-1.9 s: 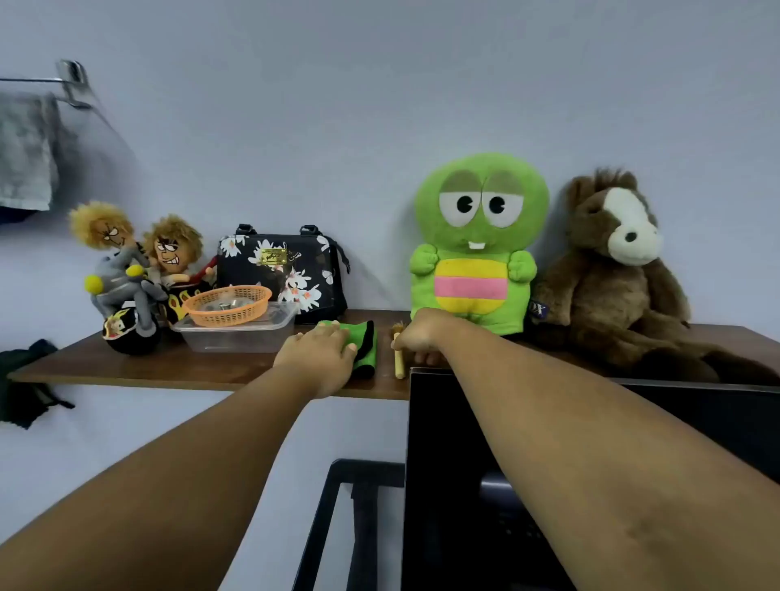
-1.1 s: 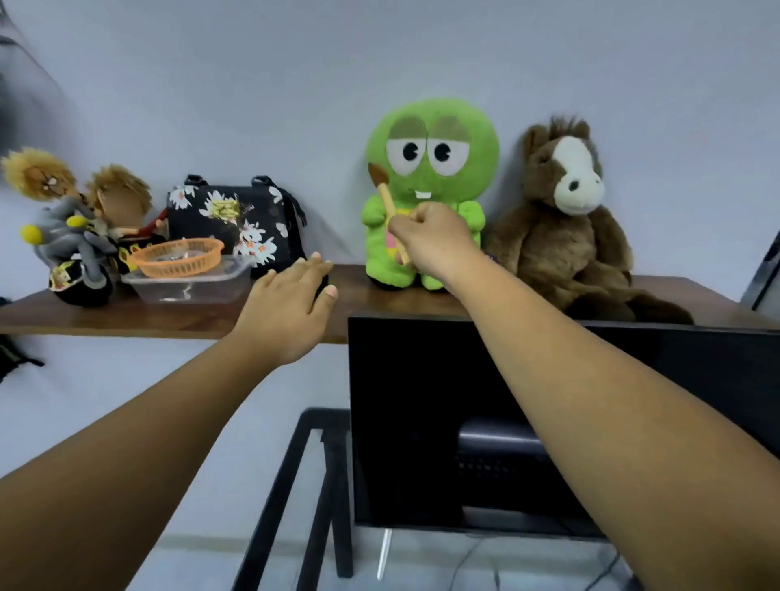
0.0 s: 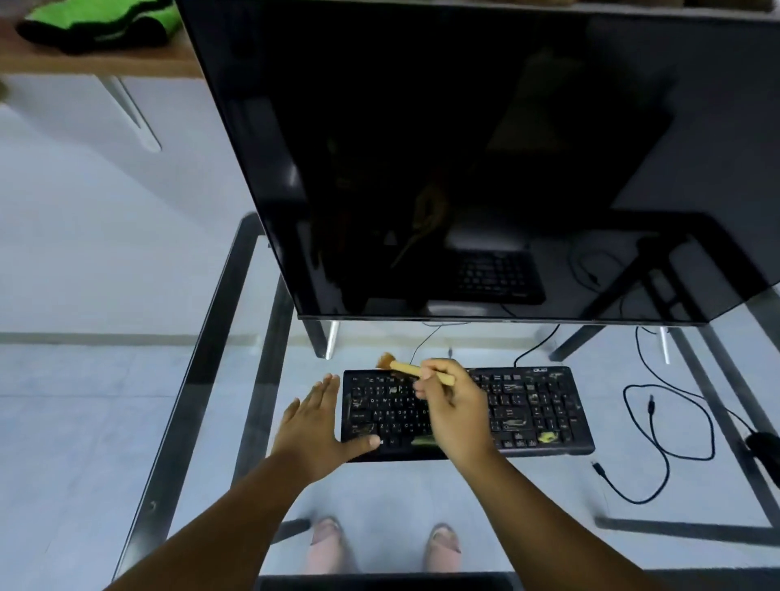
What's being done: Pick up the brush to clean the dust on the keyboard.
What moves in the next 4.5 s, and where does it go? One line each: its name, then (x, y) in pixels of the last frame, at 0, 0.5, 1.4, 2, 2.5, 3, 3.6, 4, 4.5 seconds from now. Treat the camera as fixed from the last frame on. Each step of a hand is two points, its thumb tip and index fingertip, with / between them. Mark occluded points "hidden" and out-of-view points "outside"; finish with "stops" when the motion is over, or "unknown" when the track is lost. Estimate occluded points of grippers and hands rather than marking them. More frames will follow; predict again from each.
wooden-handled dusting brush: (414, 370) (390, 392) (485, 387) (516, 377) (552, 381) (595, 379) (596, 392) (609, 399) (600, 400)
left hand: (378, 435)/(333, 371) (367, 458)/(332, 378) (397, 453)/(368, 363) (437, 452)/(407, 360) (464, 454)/(439, 363) (476, 451)/(453, 364) (477, 453)/(453, 362) (477, 454)/(453, 361) (476, 453)/(444, 364)
right hand: (425, 372)/(421, 369) (402, 393)/(397, 387) (499, 389)/(493, 386) (528, 383)/(522, 375) (562, 384)/(557, 381) (608, 383)/(601, 381) (614, 396)/(604, 396) (625, 401)/(615, 399) (617, 402)/(608, 402)

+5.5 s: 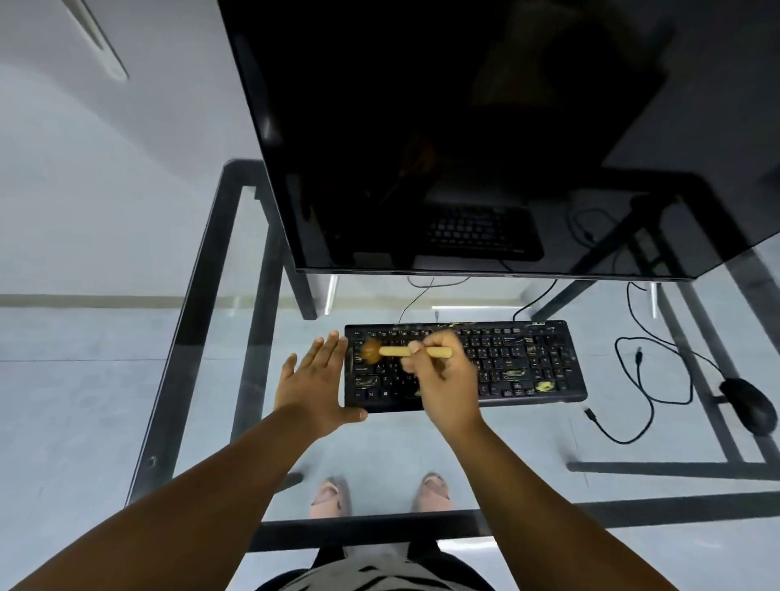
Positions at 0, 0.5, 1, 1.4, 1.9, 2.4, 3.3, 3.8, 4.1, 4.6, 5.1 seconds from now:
wooden-handled dusting brush: (406, 351) (420, 362) (430, 367) (470, 372) (491, 361) (554, 363) (593, 382) (607, 362) (605, 354) (416, 370) (396, 379)
left hand: (368, 403)/(340, 329) (366, 404)/(340, 332) (373, 404)/(344, 334) (387, 402)/(352, 331) (423, 403)/(391, 327) (457, 404)/(431, 325) (494, 402)/(471, 328) (496, 400)/(470, 329) (471, 401)/(441, 330) (373, 406)/(342, 329) (357, 407)/(340, 335)
right hand: (414, 345)/(419, 352) (424, 354)/(429, 366) (443, 362)/(446, 368) (479, 366)/(483, 375) (504, 361)/(507, 366) (558, 365)/(560, 367) (607, 379)/(610, 384) (613, 366)/(615, 369) (601, 363)/(607, 359) (420, 367)/(431, 374) (403, 382)/(401, 379)

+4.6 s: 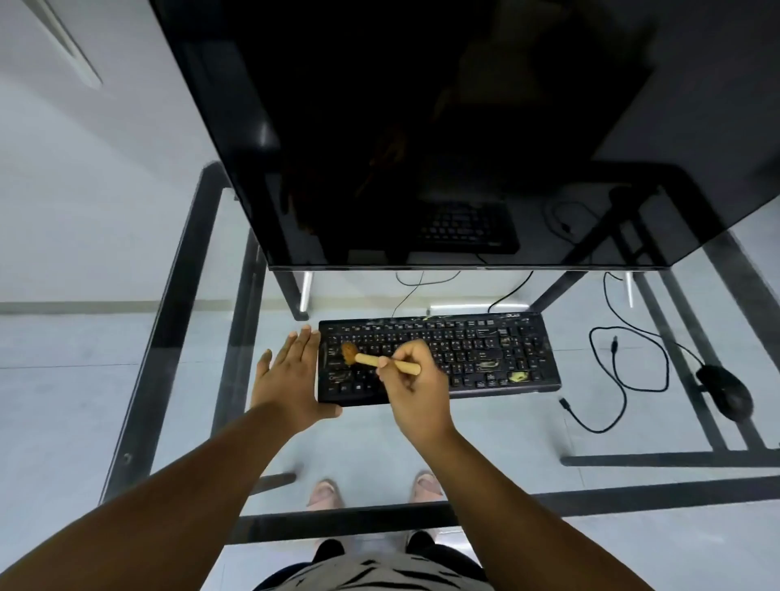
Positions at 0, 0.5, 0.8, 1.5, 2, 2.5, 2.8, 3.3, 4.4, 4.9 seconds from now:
wooden-handled dusting brush: (380, 362) (363, 371) (376, 374) (393, 390) (394, 396) (404, 375) (428, 375) (450, 405) (508, 388) (509, 382)
left hand: (343, 399)/(312, 324) (328, 401)/(311, 331) (328, 399)/(313, 336) (325, 404)/(306, 341) (319, 411)/(303, 347) (328, 413)/(301, 335) (349, 411)/(321, 329) (363, 411)/(336, 330) (405, 404)/(379, 324) (428, 401)/(403, 323)
right hand: (385, 359)/(395, 366) (368, 374)/(366, 372) (383, 374)/(380, 373) (395, 394)/(394, 398) (399, 398)/(395, 400) (411, 380)/(409, 381) (433, 380)/(433, 380) (458, 411)/(454, 410) (512, 394)/(513, 393) (517, 389)/(520, 386)

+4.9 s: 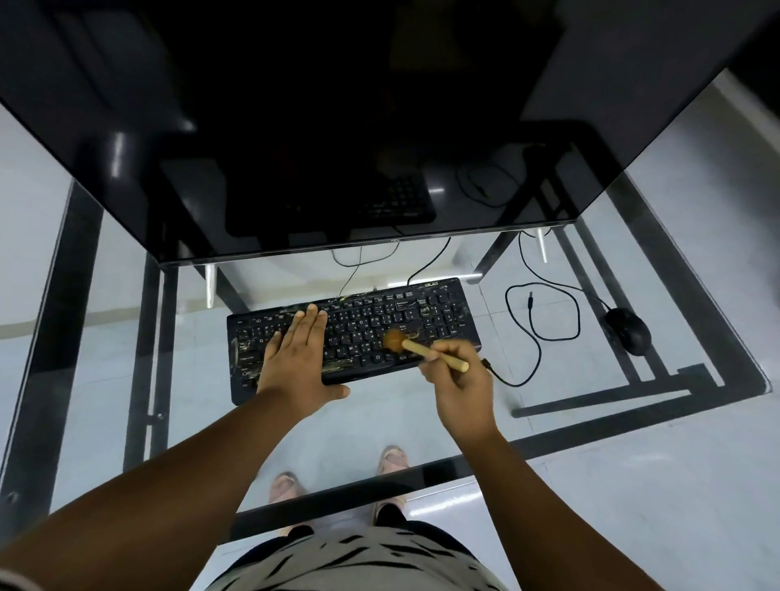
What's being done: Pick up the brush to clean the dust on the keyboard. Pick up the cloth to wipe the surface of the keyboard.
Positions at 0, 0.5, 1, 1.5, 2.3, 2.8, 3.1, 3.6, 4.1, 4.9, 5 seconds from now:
wooden-handled dusting brush: (425, 351) (489, 335) (507, 346) (479, 329) (428, 315) (334, 410) (337, 411) stops
left hand: (351, 381)/(318, 306) (375, 378)/(341, 303) (400, 370)/(367, 297) (402, 366)/(369, 293) (354, 330)/(328, 295) (258, 342)/(234, 312) (256, 347)/(230, 324) (254, 335)/(229, 323) (254, 318)/(226, 296) outside outside
right hand: (432, 356)/(433, 353) (494, 339)/(496, 337) (518, 351)/(515, 347) (494, 331)/(493, 328) (448, 332)/(449, 315) (360, 407)/(344, 401) (359, 408)/(346, 401) (460, 305)/(466, 306) (440, 276)/(451, 269) outside outside

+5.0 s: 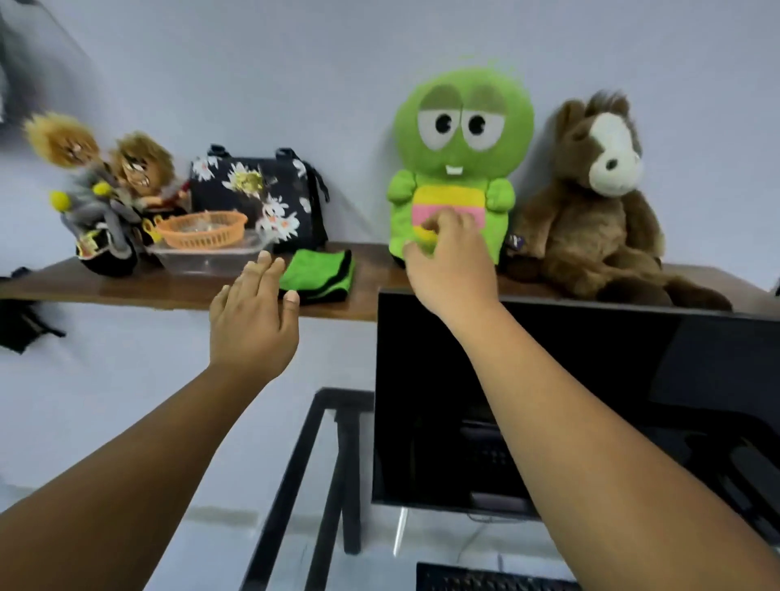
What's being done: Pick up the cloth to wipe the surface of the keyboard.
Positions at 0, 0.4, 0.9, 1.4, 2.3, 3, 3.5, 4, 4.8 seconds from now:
green cloth with black trim: (317, 274) (304, 273) (305, 271) (377, 213) (512, 568) (507, 571) (511, 574) (494, 582) (459, 578)
left hand: (290, 294)/(279, 264) (260, 288)/(259, 256) (258, 285)/(257, 253) (336, 274)/(333, 233) (440, 563)/(426, 519) outside/(410, 565) outside/(408, 564) outside/(408, 563) outside/(413, 546)
right hand: (410, 242)/(425, 228) (310, 252)/(340, 251) (330, 265)/(331, 264) (392, 206)/(393, 180) (528, 582)/(520, 544) outside/(510, 554) outside/(516, 564) outside/(496, 574) outside/(457, 573)

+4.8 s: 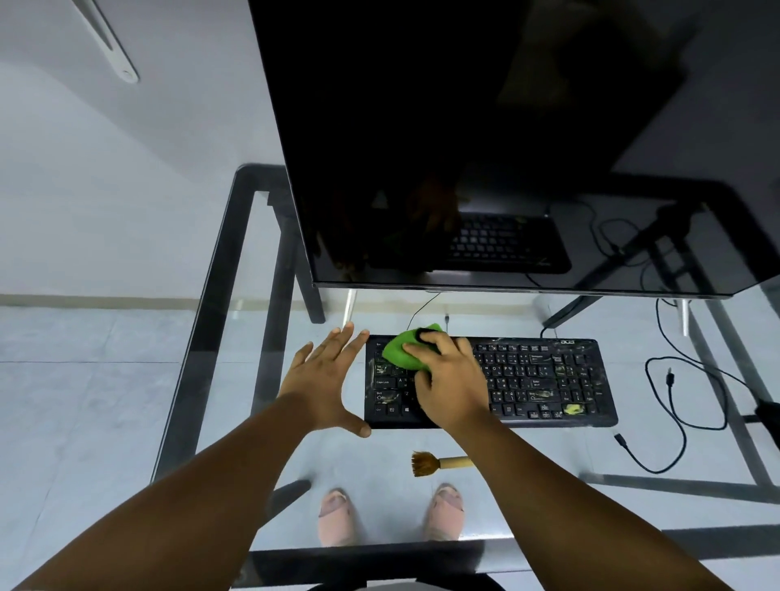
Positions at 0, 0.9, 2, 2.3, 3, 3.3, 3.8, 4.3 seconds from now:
green cloth with black trim: (409, 349) (386, 352) (387, 389) (426, 389) (406, 394) (404, 395) (424, 400) (403, 416)
left hand: (373, 427)/(363, 326) (365, 421)/(364, 327) (361, 422)/(364, 326) (364, 403)/(364, 342) (365, 399)/(363, 349) stops
right hand: (425, 372)/(408, 344) (404, 385)/(376, 350) (409, 407)/(375, 399) (449, 403)/(417, 397) (437, 417)/(399, 403) (429, 417)/(393, 400) (446, 431)/(413, 409) (424, 439)/(395, 436)

